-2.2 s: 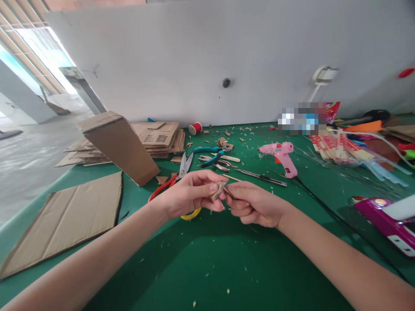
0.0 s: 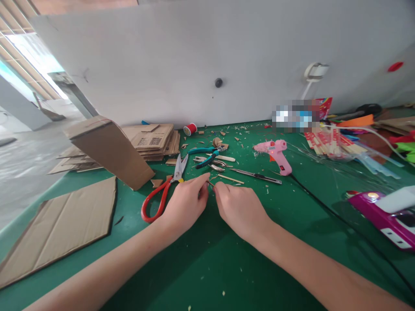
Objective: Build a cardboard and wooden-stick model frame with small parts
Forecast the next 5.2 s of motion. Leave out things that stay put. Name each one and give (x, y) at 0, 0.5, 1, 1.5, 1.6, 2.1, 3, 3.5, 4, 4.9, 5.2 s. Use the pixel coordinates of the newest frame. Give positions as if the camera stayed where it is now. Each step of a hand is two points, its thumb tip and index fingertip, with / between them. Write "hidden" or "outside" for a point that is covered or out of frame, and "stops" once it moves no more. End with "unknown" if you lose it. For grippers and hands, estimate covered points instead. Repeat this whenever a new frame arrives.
thin wooden stick: (211, 184) (211, 184) (210, 182) (212, 180) (212, 179) (213, 176) (212, 173) (211, 172) (213, 177) (215, 176) (207, 171)
left hand: (204, 187)/(212, 176) (204, 186)/(213, 180) (206, 184)/(212, 181) (207, 182)/(214, 175) (207, 184)/(215, 176) (207, 182)/(212, 169) (210, 186)/(219, 171) (203, 176)/(207, 165) (203, 180)/(212, 167) (212, 185)/(223, 169) (194, 163)/(195, 146)
right hand: (221, 191)/(219, 197) (213, 184)/(216, 192) (221, 190)/(214, 194) (214, 179)/(216, 188) (214, 181)/(216, 191) (215, 179)/(214, 185) (215, 174)/(220, 185) (217, 176)/(209, 186) (215, 183)/(216, 194) (215, 180)/(217, 194) (217, 178)/(226, 194)

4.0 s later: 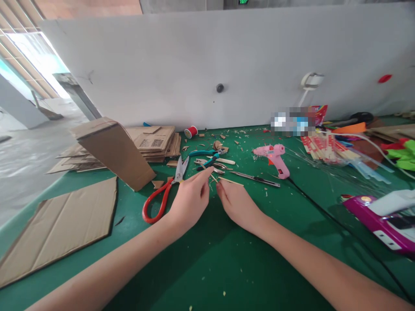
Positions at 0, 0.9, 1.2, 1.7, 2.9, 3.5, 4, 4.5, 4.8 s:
small folded cardboard piece: (208, 177) (215, 181) (215, 184) (212, 196) (212, 201) (214, 207) (209, 206) (204, 204) (199, 200)
thin wooden stick: (215, 179) (217, 177) (210, 172) (215, 189) (218, 194) (201, 199) (207, 197) (218, 193) (217, 190)
left hand: (205, 181)/(215, 169) (214, 186)/(224, 171) (198, 165)/(198, 148) (211, 185)/(219, 189) (213, 189)/(216, 195) (188, 186)/(219, 207) (204, 167)/(213, 203) (207, 168)/(207, 202) (204, 166)/(202, 198)
right hand: (217, 184)/(218, 195) (217, 181)/(219, 195) (219, 180)/(228, 195) (215, 191)/(224, 205) (218, 194)/(230, 205) (222, 198)/(236, 209) (222, 194)/(236, 205) (225, 195)/(239, 204) (227, 190)/(242, 201)

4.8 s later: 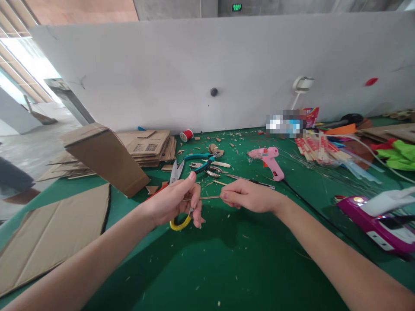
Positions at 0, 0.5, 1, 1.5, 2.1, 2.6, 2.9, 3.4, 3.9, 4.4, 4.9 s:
small folded cardboard piece: (190, 208) (185, 207) (196, 197) (205, 190) (208, 188) (201, 187) (204, 184) (207, 185) (211, 184) (210, 190) (210, 189)
thin wooden stick: (207, 198) (208, 196) (221, 172) hidden hidden (211, 187) (211, 187) hidden hidden hidden hidden
left hand: (196, 172)/(193, 206) (196, 177)/(188, 205) (191, 176)/(201, 177) (209, 187)/(207, 187) (209, 188)/(205, 190) (205, 186)/(203, 186) (201, 189)/(202, 189) (200, 191)/(203, 195) (210, 191)/(206, 187) (207, 194)/(209, 187) (198, 189)/(202, 191)
right hand: (219, 196)/(235, 207) (220, 196)/(237, 206) (229, 176)/(237, 187) (213, 189)/(208, 186) (213, 189)/(213, 193) (220, 186)/(215, 187) (226, 186)/(212, 171) (208, 195)/(205, 183) (209, 192)/(219, 185) (207, 197)/(206, 188) (205, 199)/(205, 187)

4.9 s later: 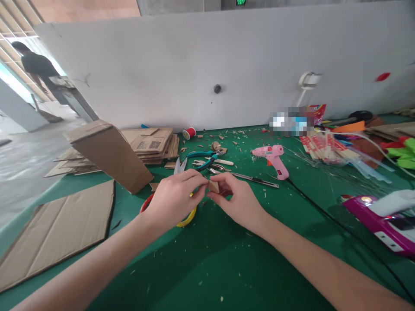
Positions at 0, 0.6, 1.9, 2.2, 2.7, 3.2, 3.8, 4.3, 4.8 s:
left hand: (202, 186)/(205, 188) (199, 191)/(198, 197) (200, 188)/(197, 198) (199, 186)/(199, 194) (202, 187)/(207, 184) (207, 186)/(207, 185) (207, 186)/(209, 184) (201, 190)/(207, 189) (204, 196)/(199, 199)

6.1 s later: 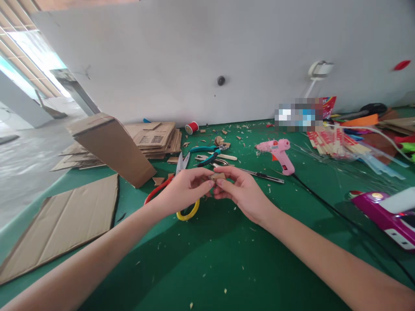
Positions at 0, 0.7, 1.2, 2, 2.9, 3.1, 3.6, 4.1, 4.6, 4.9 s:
small folded cardboard piece: (218, 177) (217, 177) (215, 179) (215, 181) (220, 187) (219, 189) (220, 192) (220, 191) (220, 184) (214, 178)
left hand: (214, 183)/(219, 181) (214, 179)/(214, 181) (213, 181)/(213, 182) (211, 184)/(213, 188) (220, 192)/(213, 206) (220, 196)/(210, 210) (224, 199)/(212, 212) (223, 201)/(213, 213) (222, 190)/(215, 205) (216, 178)/(212, 182)
right hand: (216, 180)/(213, 171) (214, 180)/(217, 176) (216, 180)/(214, 176) (218, 185)/(225, 197) (221, 187)/(223, 201) (222, 190)/(225, 203) (225, 191)/(229, 203) (224, 193)/(231, 203) (223, 190)/(223, 197) (221, 181)/(224, 190)

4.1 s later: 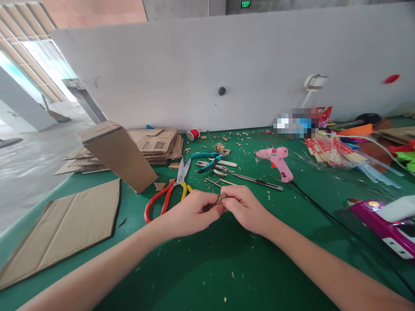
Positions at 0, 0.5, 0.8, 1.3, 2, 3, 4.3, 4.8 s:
small folded cardboard piece: (221, 198) (221, 191) (215, 185) (200, 175) (197, 173) hidden hidden hidden
left hand: (224, 207)/(214, 219) (223, 197)/(216, 211) (217, 185)/(214, 189) (206, 175)/(202, 178) (204, 176)/(204, 172) (200, 185)/(203, 176) stops
right hand: (225, 200)/(231, 210) (224, 197)/(224, 203) (222, 188)/(225, 196) (228, 188)/(230, 192) (227, 188)/(220, 184) (218, 190)/(212, 197) (215, 186)/(217, 194) (215, 193)/(213, 198)

